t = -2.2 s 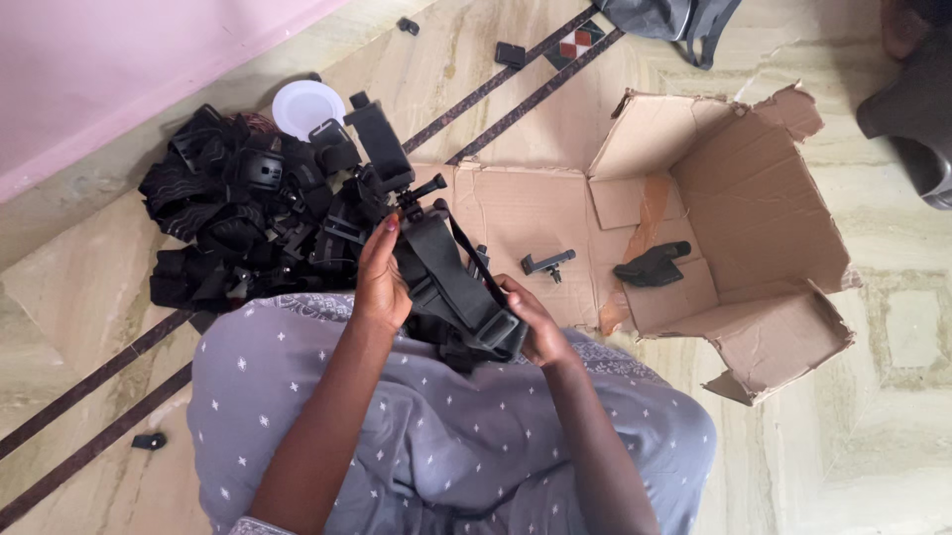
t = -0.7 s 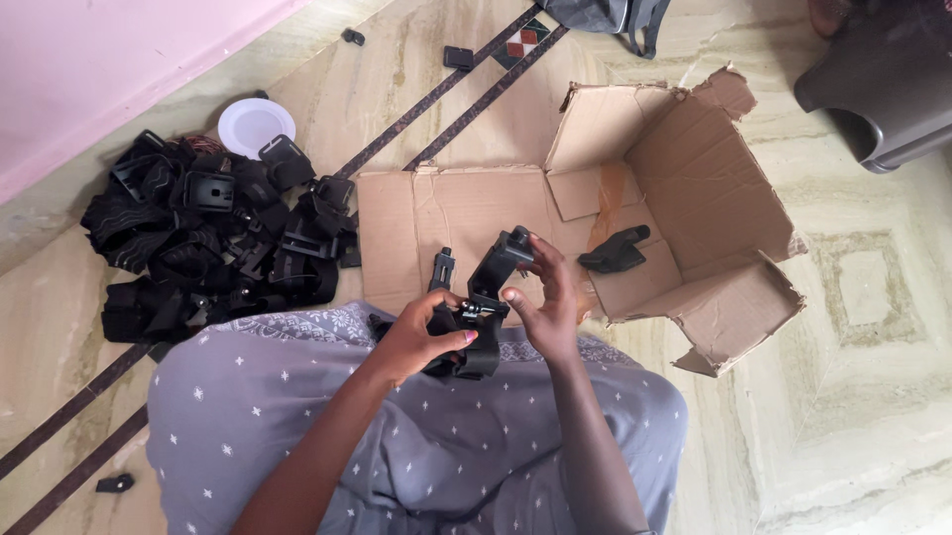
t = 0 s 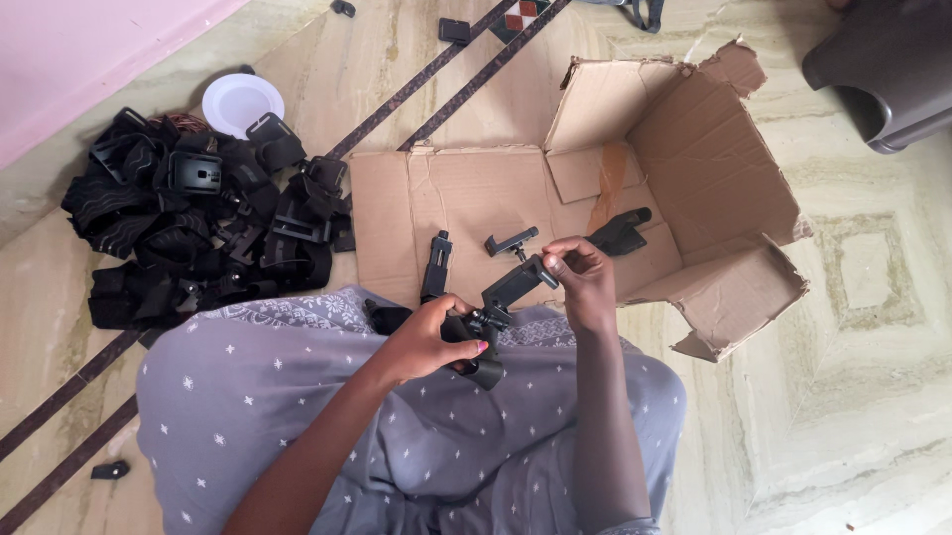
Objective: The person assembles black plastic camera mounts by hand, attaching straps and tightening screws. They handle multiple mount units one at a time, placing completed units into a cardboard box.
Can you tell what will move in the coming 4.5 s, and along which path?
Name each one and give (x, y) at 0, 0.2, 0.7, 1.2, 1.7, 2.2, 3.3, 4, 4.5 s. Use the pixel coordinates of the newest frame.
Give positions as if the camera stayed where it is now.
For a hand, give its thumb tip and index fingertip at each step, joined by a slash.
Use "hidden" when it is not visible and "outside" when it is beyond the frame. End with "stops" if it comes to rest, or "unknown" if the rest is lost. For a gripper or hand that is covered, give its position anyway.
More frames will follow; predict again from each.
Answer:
right hand: (546, 258)/(551, 246) (546, 260)/(558, 239) (564, 273)/(577, 233) (550, 254)/(567, 228) (549, 262)/(567, 232) (547, 252)/(565, 228) (553, 259)/(570, 219) (565, 256)/(554, 230) (554, 264)/(564, 226)

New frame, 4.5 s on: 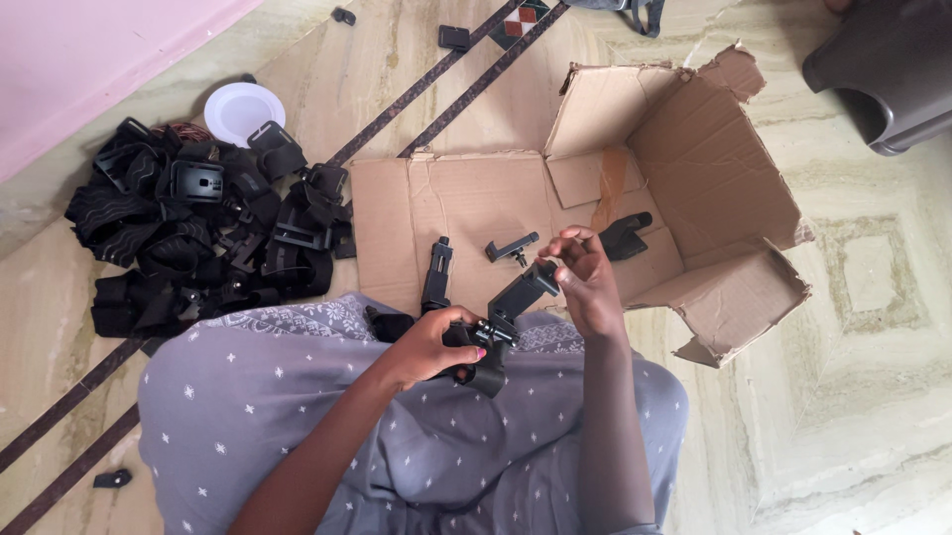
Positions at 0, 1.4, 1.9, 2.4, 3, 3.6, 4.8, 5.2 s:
black head strap mount with phone clamp: (491, 333) (465, 301) (380, 347) (388, 361) (367, 342) (349, 352) stops
left hand: (483, 354)/(486, 333) (458, 311)/(452, 286) (380, 354)/(346, 316) (399, 391)/(358, 358) (380, 371)/(356, 341) (354, 380)/(325, 354) (314, 276)/(337, 275) (319, 280)/(329, 268)
right hand: (555, 270)/(565, 233) (563, 252)/(555, 230) (425, 370)/(428, 307) (378, 378)/(397, 353) (396, 369)/(390, 329) (366, 409)/(380, 360) (386, 517)/(388, 478) (406, 518)/(418, 488)

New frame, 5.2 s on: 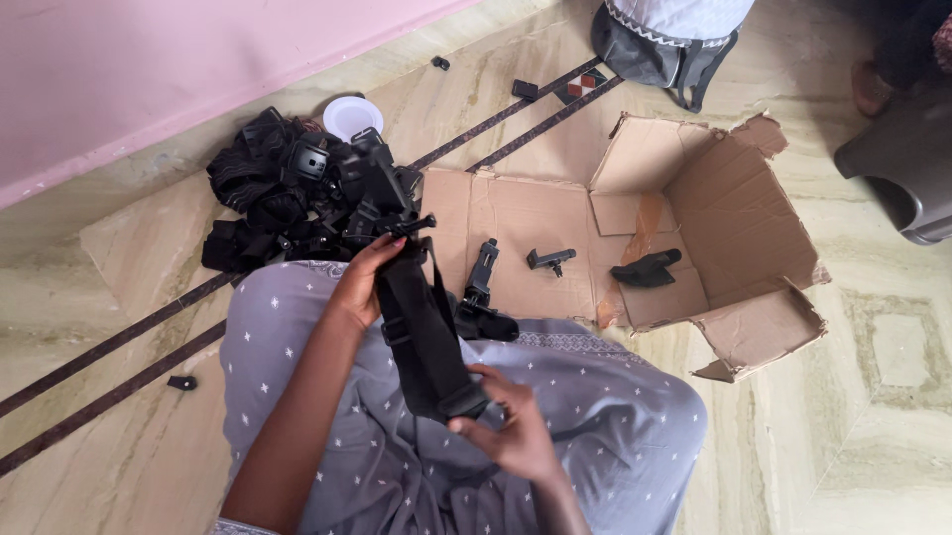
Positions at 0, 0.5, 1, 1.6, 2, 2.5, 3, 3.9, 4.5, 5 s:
black head strap mount with phone clamp: (414, 297) (483, 324) (510, 313) (505, 289) (511, 309) (516, 336) (514, 333) (451, 356) (458, 337) (471, 367)
left hand: (397, 246)/(404, 240) (452, 267)/(471, 280) (446, 258)/(454, 265) (438, 274)/(435, 270) (455, 274)/(449, 260) (495, 355)/(496, 338) (454, 323)/(487, 309) (426, 259)/(439, 267) (422, 276)/(449, 290) (484, 296)/(500, 313)
right hand: (448, 426)/(460, 407) (506, 379)/(552, 296) (621, 337)/(586, 320) (643, 351)/(618, 332) (628, 349)/(607, 343) (502, 363)/(531, 313) (504, 360)/(531, 322) (465, 401)/(486, 383) (502, 372)/(503, 332) (463, 372)/(473, 361)

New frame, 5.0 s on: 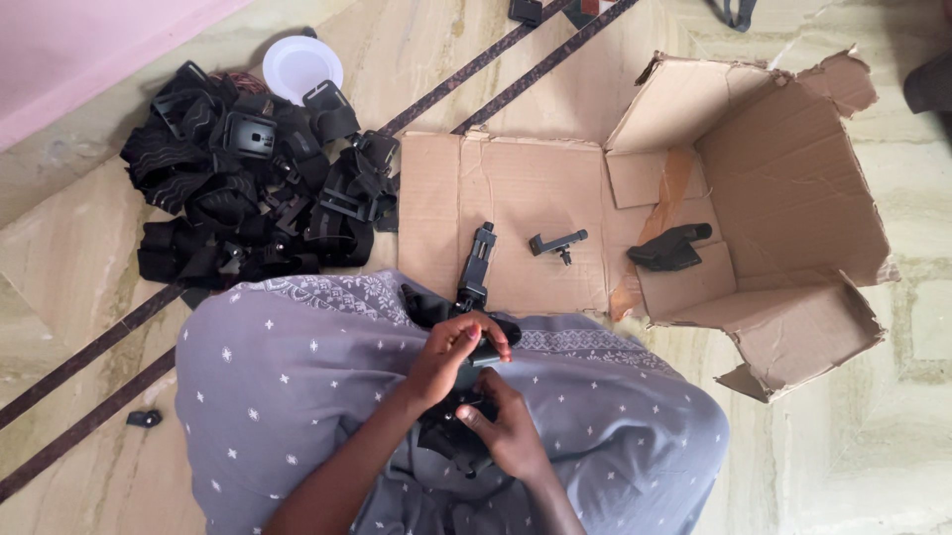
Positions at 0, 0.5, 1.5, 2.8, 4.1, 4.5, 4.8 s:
black head strap mount with phone clamp: (464, 409) (467, 378) (448, 349) (590, 336) (646, 177) stops
black strap mount with slotted phone clamp: (470, 294) (470, 294) (470, 294) (470, 294) (486, 295) (494, 291) (506, 281)
left hand: (479, 330)/(500, 342) (487, 333)/(488, 303) (358, 266)/(366, 245) (509, 353)/(519, 338) (487, 294)/(468, 274) (498, 288)/(484, 251) (512, 283)/(499, 235)
right hand: (456, 409)/(469, 385) (465, 402)/(479, 358) (459, 426)/(475, 386) (609, 363)/(596, 322) (487, 348)/(504, 323) (497, 322)/(507, 313) (503, 314)/(512, 286)

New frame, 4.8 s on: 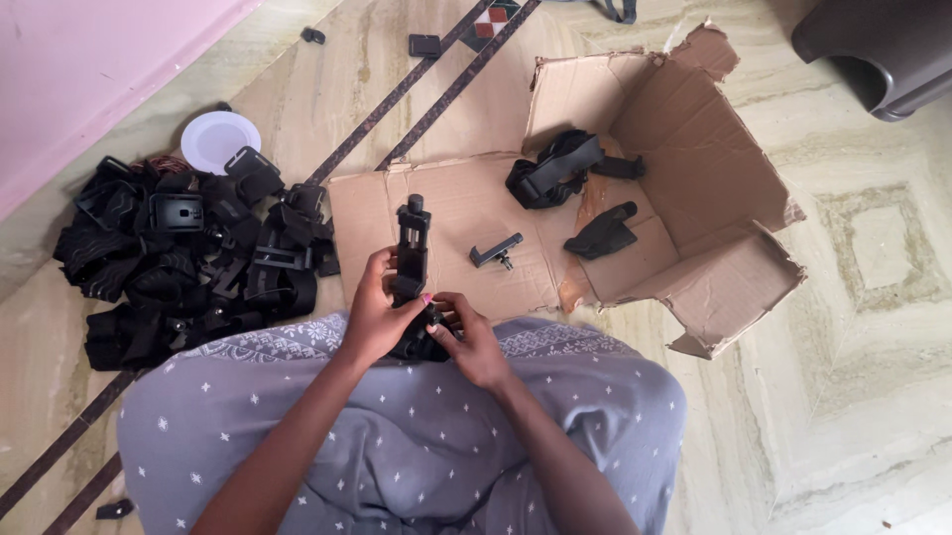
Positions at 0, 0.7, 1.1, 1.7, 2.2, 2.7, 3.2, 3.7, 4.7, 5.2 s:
black strap mount with slotted phone clamp: (412, 293) (366, 288) (390, 290) (392, 294) (391, 291) (385, 289) stops
left hand: (428, 294)/(407, 252) (386, 282)/(382, 276) (391, 283)/(394, 274) (396, 286)/(394, 274) (392, 281)/(391, 270) stops
right hand: (427, 325)/(434, 297) (433, 318)/(437, 310) (423, 314)/(436, 307) (436, 303)/(441, 319) (433, 312)/(449, 315) (431, 316)/(432, 302) (426, 313)/(426, 303) (423, 317)/(427, 305) (418, 321)/(427, 311) (415, 323)/(425, 308)

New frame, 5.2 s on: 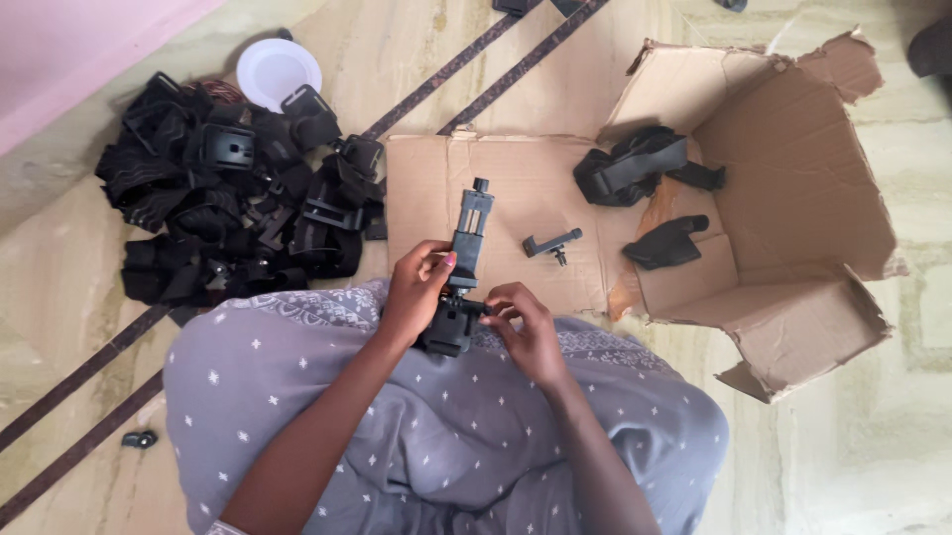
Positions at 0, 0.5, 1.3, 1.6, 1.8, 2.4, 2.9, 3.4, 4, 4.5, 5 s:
left hand: (454, 257)/(458, 251) (450, 255)/(453, 248) (455, 259)/(454, 250) (450, 254)/(451, 246) (460, 257)/(458, 251) (458, 254)/(455, 247) (457, 251)/(460, 243) (461, 256)/(464, 245) (460, 256)/(463, 247) (464, 260)/(466, 246) (474, 265)/(469, 242)
right hand: (482, 316)/(491, 300) (490, 307)/(502, 290) (501, 306)/(505, 289) (497, 295)/(494, 292) (495, 298)/(500, 292) (503, 299)/(506, 286) (510, 304)/(515, 288) (504, 300)/(508, 288) (501, 300)/(500, 298) (506, 296)/(505, 296) (499, 306)/(501, 292)

